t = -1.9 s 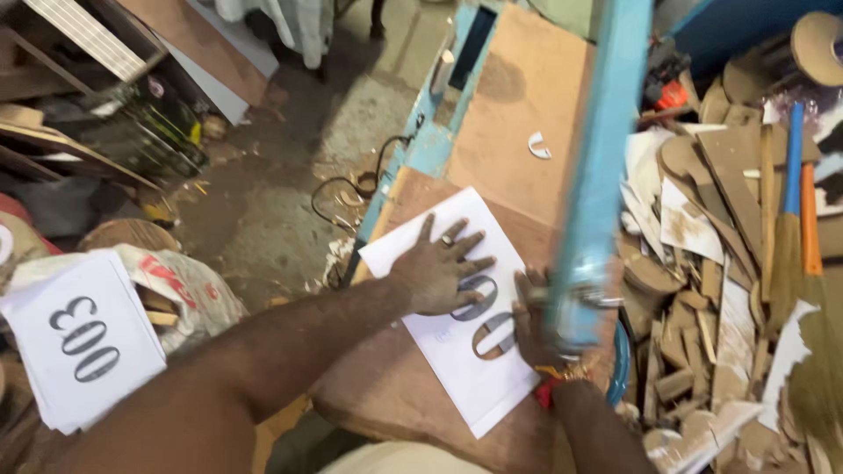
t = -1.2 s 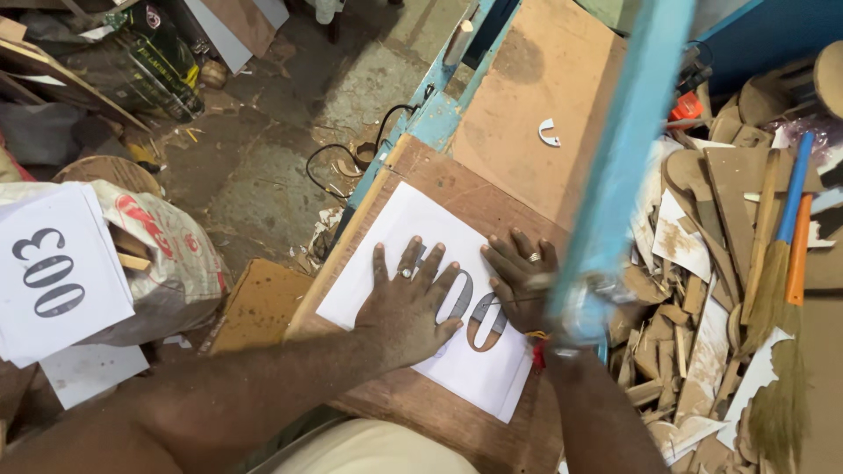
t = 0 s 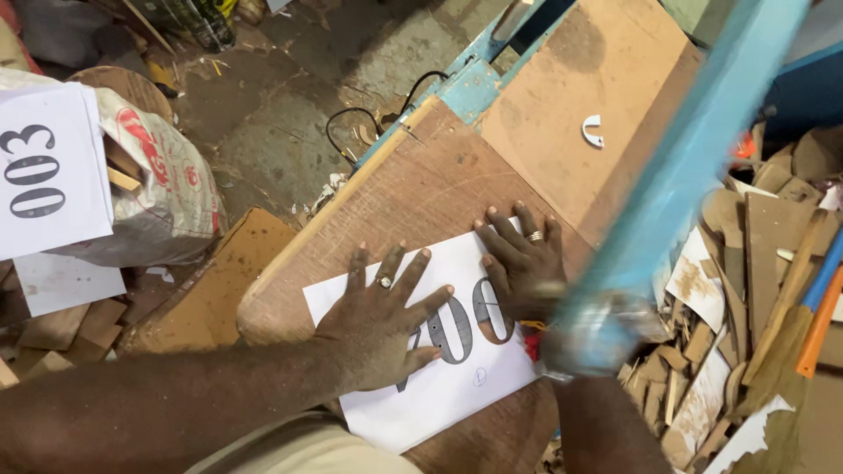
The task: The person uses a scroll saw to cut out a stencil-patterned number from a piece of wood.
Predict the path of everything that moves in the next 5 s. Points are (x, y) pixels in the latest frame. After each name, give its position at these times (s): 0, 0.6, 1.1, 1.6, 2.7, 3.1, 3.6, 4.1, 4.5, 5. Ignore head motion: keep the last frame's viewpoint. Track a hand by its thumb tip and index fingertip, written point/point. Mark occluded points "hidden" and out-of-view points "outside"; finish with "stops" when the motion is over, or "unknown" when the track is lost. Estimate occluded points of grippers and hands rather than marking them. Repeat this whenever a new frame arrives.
board with white 004 paper stencil: (435, 340) (433, 334) (434, 335) (436, 332) (433, 323) (435, 318) (434, 304) (431, 320) (428, 332) (430, 334)
left hand: (441, 357)/(450, 286) (439, 355)/(448, 283) (436, 356)/(447, 283) (435, 354)/(443, 284) (427, 337)/(452, 277) (431, 324)/(466, 273) (430, 306)/(475, 268) (427, 339)/(461, 281) (430, 356)/(439, 281) (433, 354)/(439, 281)
right hand: (487, 256)/(481, 224) (484, 254)/(477, 221) (485, 253)/(478, 219) (488, 253)/(481, 218) (498, 266)/(502, 230) (506, 275)/(518, 245) (514, 290)/(528, 261) (502, 287)/(510, 252) (486, 268)/(483, 232) (486, 263)/(481, 228)

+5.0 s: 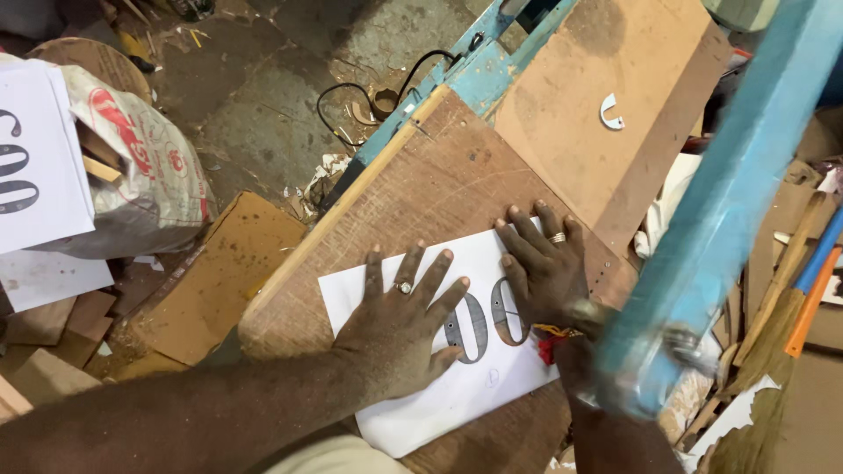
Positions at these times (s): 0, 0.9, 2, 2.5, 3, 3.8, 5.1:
board with white 004 paper stencil: (452, 332) (441, 296) (434, 292) (434, 294) (432, 294) (437, 288) (459, 280)
left hand: (458, 354)/(461, 278) (439, 303)/(480, 256) (429, 300)/(477, 258) (428, 299)/(475, 257) (435, 297)/(475, 256) (444, 301)/(475, 253) (473, 278)/(497, 238)
right hand: (507, 258)/(502, 222) (516, 288)/(530, 257) (508, 292)/(527, 260) (505, 296)/(527, 263) (504, 296)/(521, 268) (498, 334)/(514, 313) (477, 330)/(510, 302)

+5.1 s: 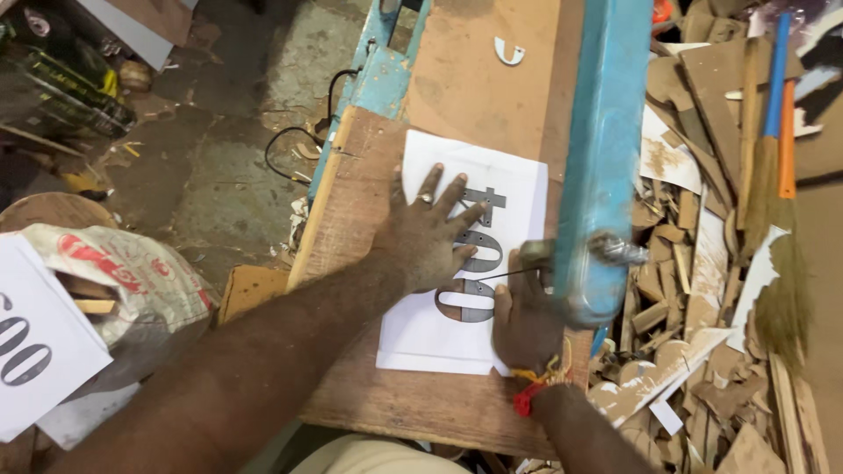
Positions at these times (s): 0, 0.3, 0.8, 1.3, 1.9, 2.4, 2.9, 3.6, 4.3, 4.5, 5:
board with white 004 paper stencil: (464, 255) (465, 242) (469, 238) (470, 237) (472, 233) (472, 233) (473, 239) stops
left hand: (473, 249)/(478, 203) (477, 239)/(489, 198) (484, 231)/(494, 189) (484, 228)/(491, 185) stops
right hand: (501, 290)/(518, 252) (496, 290)/(518, 252) (502, 281)/(516, 260) (504, 277)/(514, 261) (506, 279)/(521, 248) (505, 281)/(521, 248) (506, 282)/(521, 247) (506, 287)/(518, 254) (516, 268)/(505, 252) (513, 276)/(508, 256) (502, 292)/(519, 254)

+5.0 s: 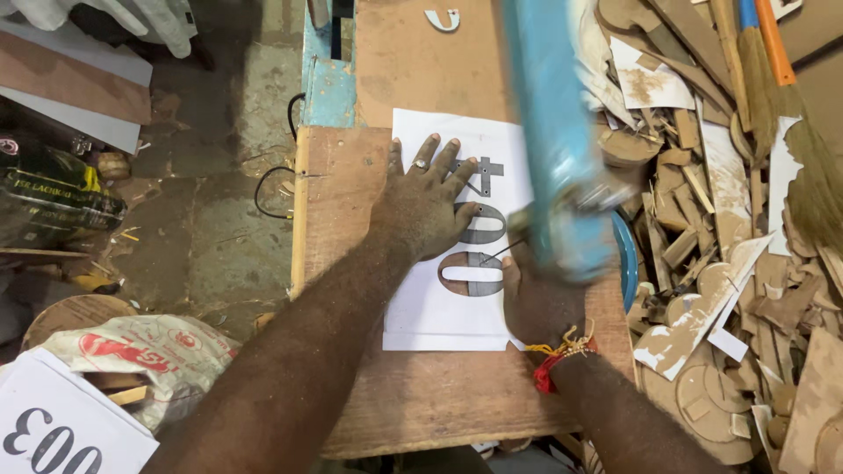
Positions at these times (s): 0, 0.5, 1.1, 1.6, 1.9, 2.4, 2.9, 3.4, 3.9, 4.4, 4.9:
board with white 004 paper stencil: (462, 229) (464, 235) (449, 248) (452, 268) (452, 266) (449, 267) (451, 267) (447, 266) (447, 260) (456, 248) (462, 226)
left hand: (474, 206)/(468, 160) (477, 212)/(468, 164) (451, 253)/(419, 194) (461, 316)/(418, 254) (461, 314)/(426, 247) (458, 310)/(426, 245) (462, 308)/(426, 246) (461, 306)/(426, 244) (454, 287)/(435, 225) (439, 245)/(457, 203) (470, 233)/(453, 179)
right hand: (507, 269)/(514, 226) (510, 264)/(516, 222) (508, 249)/(492, 223) (476, 224)/(457, 199) (482, 222)/(463, 194) (486, 220)/(467, 193) (481, 217)/(461, 190) (481, 217)/(461, 190) (493, 219)/(481, 189) (508, 260)/(514, 217) (504, 286)/(526, 247)

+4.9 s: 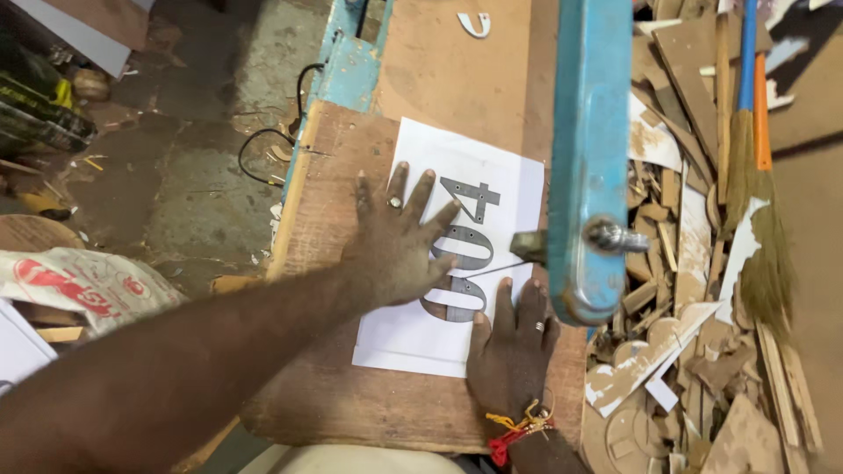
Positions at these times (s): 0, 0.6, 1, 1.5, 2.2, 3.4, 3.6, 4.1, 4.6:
left hand: (459, 258)/(454, 199) (454, 269)/(462, 215) (457, 263)/(464, 211) stops
right hand: (480, 317)/(510, 282) (481, 291)/(500, 258) (483, 285)/(495, 254) (485, 284)/(498, 247) stops

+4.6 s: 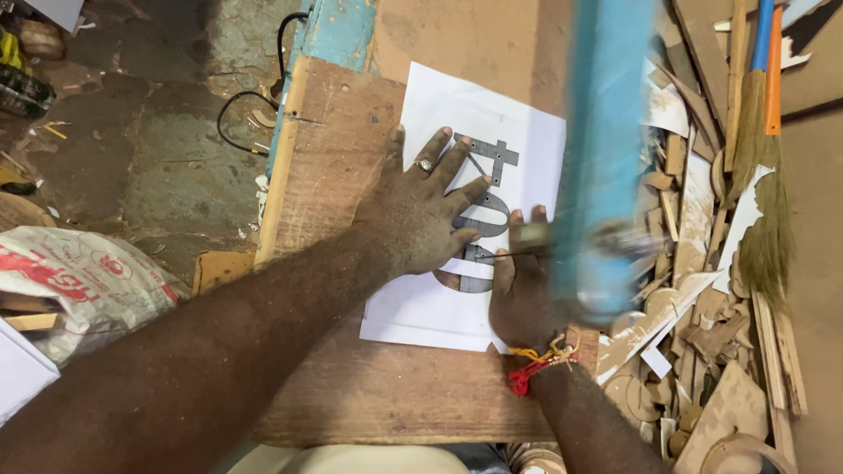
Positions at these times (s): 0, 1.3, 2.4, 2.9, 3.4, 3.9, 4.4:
board with white 004 paper stencil: (465, 213) (468, 219) (500, 270) (498, 270) (483, 264) (489, 268) (487, 271)
left hand: (477, 234)/(483, 178) (462, 250)/(452, 195) (483, 209)/(489, 176) (484, 223)/(482, 163) (484, 219)/(486, 164) (486, 215)/(487, 161) unknown
right hand: (505, 256)/(519, 217) (501, 257)/(515, 216) (470, 351)/(509, 315) (462, 356)/(499, 320) (474, 283)/(492, 238) (477, 286)/(492, 244) (473, 290)/(485, 261)

